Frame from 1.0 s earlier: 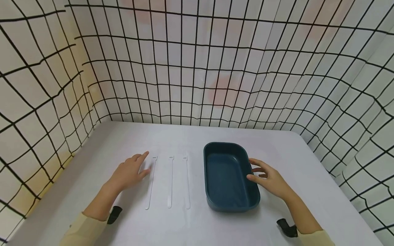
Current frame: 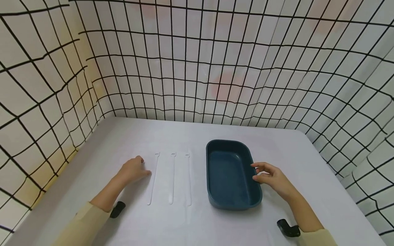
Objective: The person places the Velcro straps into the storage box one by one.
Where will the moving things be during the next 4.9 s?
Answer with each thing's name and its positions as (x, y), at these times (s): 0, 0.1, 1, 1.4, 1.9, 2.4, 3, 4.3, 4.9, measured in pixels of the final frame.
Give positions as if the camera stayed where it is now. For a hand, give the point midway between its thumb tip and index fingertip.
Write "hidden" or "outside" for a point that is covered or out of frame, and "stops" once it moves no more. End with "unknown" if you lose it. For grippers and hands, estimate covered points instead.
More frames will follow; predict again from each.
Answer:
white Velcro strap: (153, 178) (153, 178) (152, 178) (152, 178) (153, 177) (153, 175) (161, 172) (198, 170) (215, 171)
left hand: (149, 168) (149, 168) (155, 171) (155, 171) (155, 173) (156, 170) (166, 162) (202, 162) (218, 163)

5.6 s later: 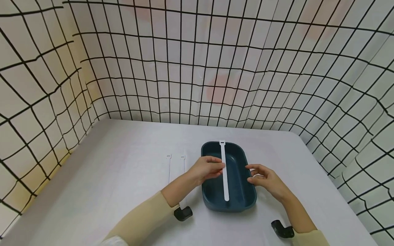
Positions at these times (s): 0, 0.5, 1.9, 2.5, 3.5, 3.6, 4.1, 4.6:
white Velcro strap: (225, 171) (231, 171) (237, 181) stops
left hand: (226, 162) (233, 165) (238, 178) (237, 180) (235, 166) (235, 166) (222, 164) (203, 166)

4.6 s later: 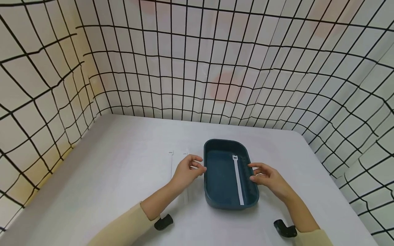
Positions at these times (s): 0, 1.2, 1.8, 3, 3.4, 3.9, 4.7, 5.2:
white Velcro strap: (170, 173) (170, 173) (168, 177) (170, 176) (176, 174) (180, 172) (198, 170) (207, 170)
left hand: (206, 164) (170, 165) (171, 169) (175, 169) (180, 165) (184, 163) (202, 159) (210, 160)

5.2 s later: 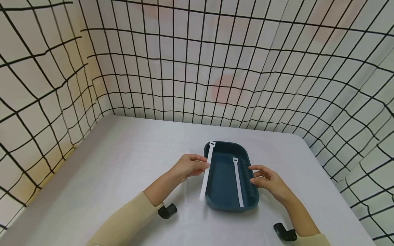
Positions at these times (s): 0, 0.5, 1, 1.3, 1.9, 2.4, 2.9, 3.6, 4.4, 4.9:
white Velcro strap: (207, 171) (216, 172) (225, 173) (231, 174) (235, 174) (234, 177) (232, 180) stops
left hand: (211, 162) (220, 164) (228, 164) (234, 164) (238, 166) (237, 170) (235, 174) (233, 180) (234, 169) (231, 171)

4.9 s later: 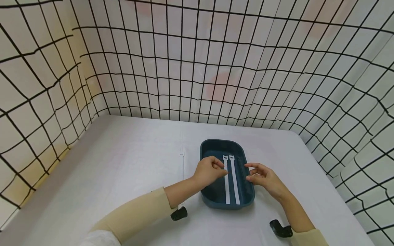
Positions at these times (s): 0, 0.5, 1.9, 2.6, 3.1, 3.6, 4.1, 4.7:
white Velcro strap: (182, 173) (182, 173) (182, 173) (181, 178) (181, 177) (180, 177) (177, 171) (181, 161)
left hand: (227, 169) (207, 168) (182, 173) (184, 173) (184, 173) (184, 172) (181, 162) (184, 154)

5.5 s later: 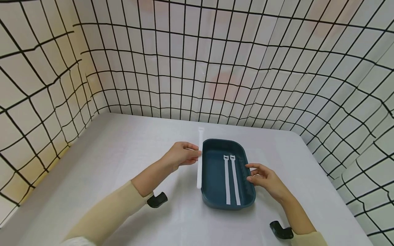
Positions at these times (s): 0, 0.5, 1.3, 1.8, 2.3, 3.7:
white Velcro strap: (200, 158) (209, 160) (224, 167) (230, 171) (228, 174) (222, 178)
left hand: (203, 151) (212, 154) (228, 160) (233, 164) (231, 170) (223, 177)

